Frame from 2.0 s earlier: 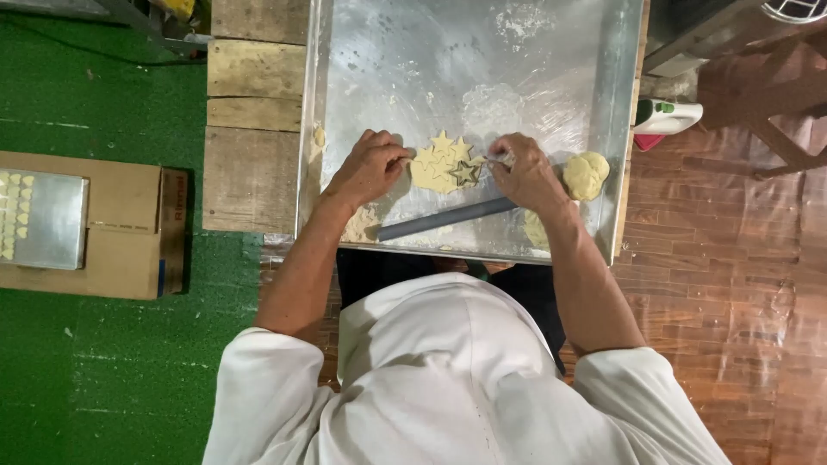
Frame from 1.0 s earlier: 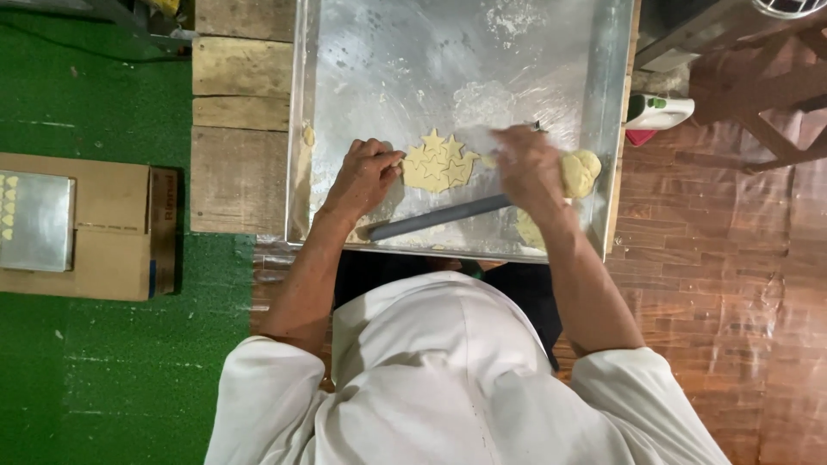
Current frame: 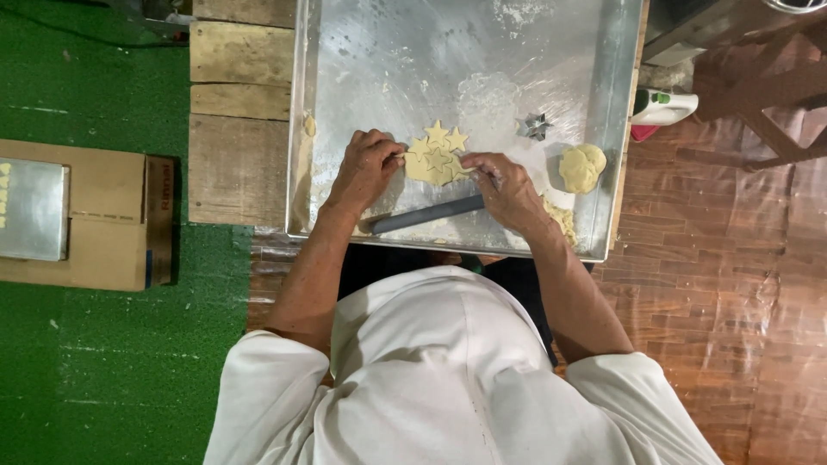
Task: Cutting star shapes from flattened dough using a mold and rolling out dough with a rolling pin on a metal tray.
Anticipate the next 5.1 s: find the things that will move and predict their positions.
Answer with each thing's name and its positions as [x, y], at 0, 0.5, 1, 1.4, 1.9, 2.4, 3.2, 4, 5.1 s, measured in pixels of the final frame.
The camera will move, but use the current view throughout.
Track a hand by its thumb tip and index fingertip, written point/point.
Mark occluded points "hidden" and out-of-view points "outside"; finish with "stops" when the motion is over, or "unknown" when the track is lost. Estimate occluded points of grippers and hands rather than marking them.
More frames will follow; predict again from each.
dough trimmings: [450, 173] [466, 167] [467, 171] [451, 208] [429, 211] [427, 213] [427, 213] [427, 213] [441, 202]
left hand: [403, 161]/[403, 154] [401, 161]/[400, 157] [430, 179]/[435, 171] [450, 212]/[443, 211] [414, 205]/[416, 200] [410, 166]/[407, 146] [414, 183]/[409, 180] [431, 171]/[416, 161] [442, 198]/[445, 191]
right hand: [472, 170]/[461, 161] [486, 159]/[476, 157] [489, 173]/[486, 158] [468, 207]/[457, 200] [464, 203]/[457, 185] [450, 202]/[449, 189] [452, 200]/[449, 190] [453, 198]/[448, 188] [462, 190]/[460, 178]

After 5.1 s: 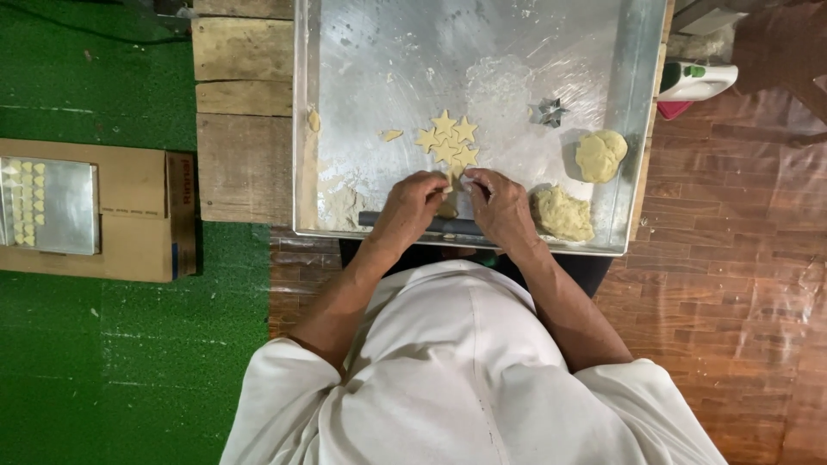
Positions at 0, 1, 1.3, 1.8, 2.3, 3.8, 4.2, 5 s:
dough trimmings: [448, 196] [466, 177] [460, 167] [449, 194] [444, 214] [434, 214] stops
left hand: [449, 193]/[451, 185] [456, 203]/[459, 185] [464, 190]/[445, 140] [463, 199]/[468, 180] [455, 219]/[464, 204] stops
right hand: [469, 183]/[467, 171] [487, 166]/[477, 156] [481, 162]/[474, 149] [460, 157]/[459, 175] [468, 153]/[461, 138] [462, 152]/[457, 144] [451, 157]/[451, 143] [471, 143]/[474, 123]

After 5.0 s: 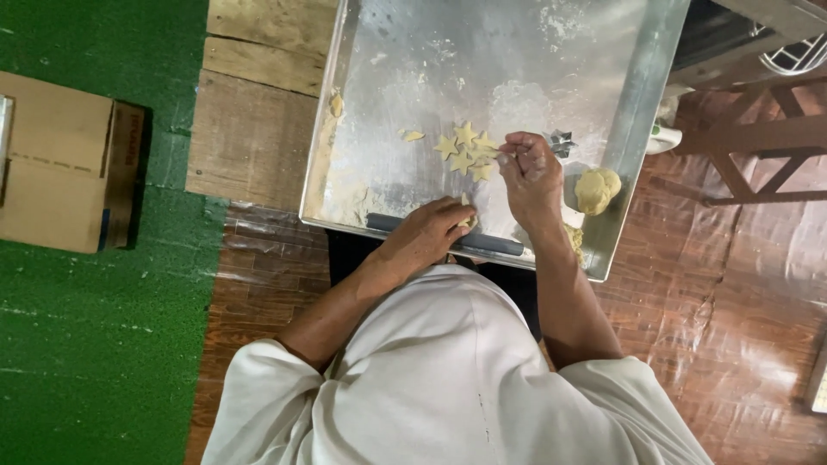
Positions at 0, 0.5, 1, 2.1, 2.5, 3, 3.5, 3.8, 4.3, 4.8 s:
dough star: [445, 147] [445, 147] [445, 147] [445, 147] [445, 147] [445, 147] [445, 147] [449, 147] [448, 146] [470, 153]
dough trimmings: [465, 220] [465, 212] [482, 217] stops
left hand: [470, 226]/[479, 214] [447, 219]/[450, 202] [482, 215]/[496, 192] [476, 217]/[481, 209] [488, 230]/[492, 202] [431, 136]/[433, 146] [439, 139]/[439, 146] [446, 144]/[455, 125] [442, 146]/[446, 137] [468, 157]/[466, 143]
right hand: [501, 158]/[508, 140] [475, 223]/[473, 202] [509, 222]/[502, 208] [495, 217]/[496, 206] [498, 217]/[497, 208] [501, 209]/[501, 195] [497, 210]/[497, 195] [496, 209]/[498, 194] [495, 211]/[497, 197] [501, 203]/[502, 189]

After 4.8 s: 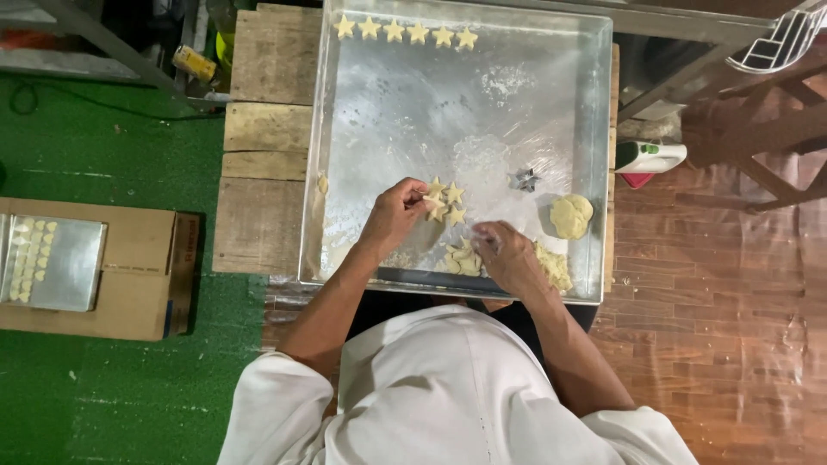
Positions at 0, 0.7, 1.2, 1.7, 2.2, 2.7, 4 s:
dough star: [434, 203] [460, 182] [491, 79] [493, 69] [489, 32] stops
left hand: [434, 206]/[431, 194] [430, 179]/[434, 170] [405, 141]/[405, 127] [408, 140]/[407, 133] [406, 138]/[406, 131] [406, 136]/[406, 130] [428, 185]/[435, 179]
right hand: [475, 242]/[474, 229] [474, 189]/[473, 182] [504, 88]/[507, 72] [499, 80]/[500, 61] [495, 42]/[497, 28] [490, 44]/[499, 22] [459, 187]/[449, 176]

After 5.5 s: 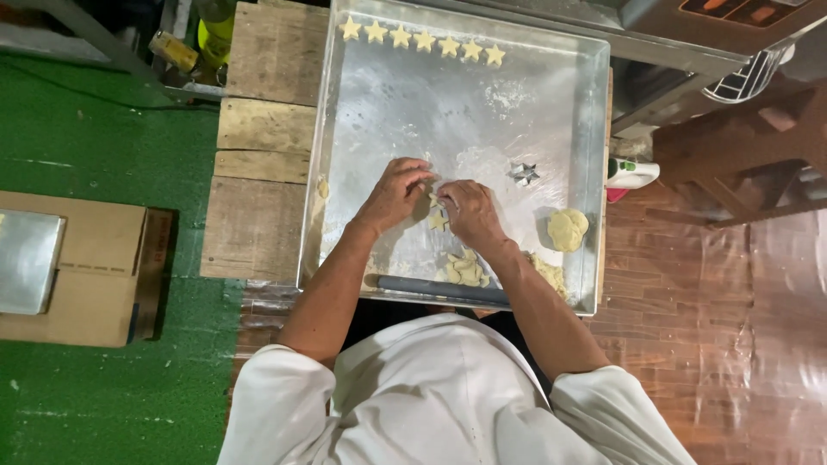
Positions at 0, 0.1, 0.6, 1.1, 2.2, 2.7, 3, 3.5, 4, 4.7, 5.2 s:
dough star: [434, 199] [434, 199] [440, 198] [438, 196] [520, 78] [517, 66] [515, 57] stops
left hand: [425, 185]/[432, 179] [424, 185]/[432, 180] [437, 192]/[431, 196] [436, 182]/[429, 194] [428, 175]/[430, 180] [430, 173]/[430, 177] [431, 173]/[430, 176] [430, 175]/[430, 177] [438, 193]/[438, 188] stops
right hand: [442, 199]/[440, 197] [441, 200]/[439, 197] [448, 190]/[452, 179] [438, 205]/[449, 179] [525, 88]/[524, 81] [518, 79]/[525, 66] [515, 68]/[520, 55] [518, 70]/[541, 38] [506, 139]/[508, 115] [472, 199]/[454, 190] [462, 189]/[458, 191]

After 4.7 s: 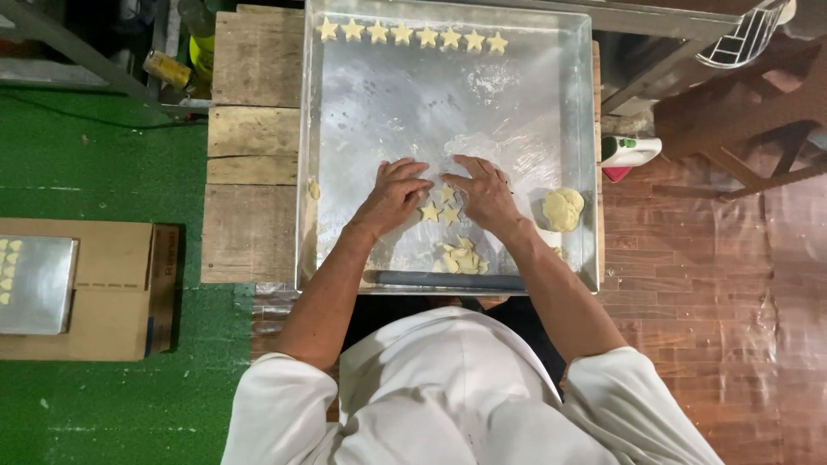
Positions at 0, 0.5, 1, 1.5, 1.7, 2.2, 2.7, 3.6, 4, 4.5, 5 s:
dough star: [447, 192] [447, 192] [447, 192] [449, 201] [447, 199] [451, 185] [458, 183] [462, 176] [502, 105] [500, 104] [517, 59]
left hand: [422, 194]/[432, 187] [424, 188]/[431, 184] [447, 193]/[449, 187] [445, 193]/[447, 194] [443, 186]/[449, 185] [448, 187]/[453, 171] [454, 174]/[465, 169] [453, 160]/[462, 152] [425, 149]/[425, 143] stops
right hand: [462, 189]/[443, 182] [450, 179]/[447, 183] [458, 181]/[448, 166] [458, 201]/[455, 190] [452, 201]/[449, 194] [455, 195]/[453, 177] [465, 186]/[464, 170] [469, 186]/[466, 167] [503, 114]/[504, 95] [507, 110]/[505, 93] [522, 66]/[527, 53]

